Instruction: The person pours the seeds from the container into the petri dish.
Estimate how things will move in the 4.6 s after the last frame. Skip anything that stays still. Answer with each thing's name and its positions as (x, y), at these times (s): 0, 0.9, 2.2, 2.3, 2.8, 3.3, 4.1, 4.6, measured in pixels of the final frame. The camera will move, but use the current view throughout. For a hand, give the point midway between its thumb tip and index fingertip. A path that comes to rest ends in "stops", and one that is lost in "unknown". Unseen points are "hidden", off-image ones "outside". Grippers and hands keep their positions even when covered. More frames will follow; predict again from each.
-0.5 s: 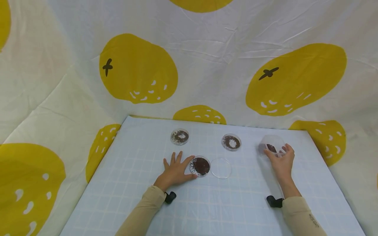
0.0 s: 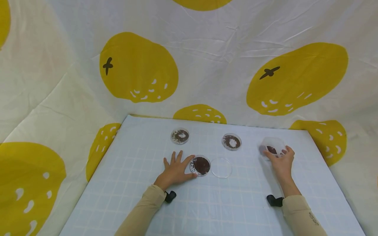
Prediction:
clear petri dish lid: (221, 167) (221, 167) (221, 167) (221, 167) (221, 167) (222, 167) (220, 163) (211, 163)
right hand: (279, 149) (279, 144) (228, 168) (227, 169) (225, 170) (225, 170) (220, 164) (212, 164)

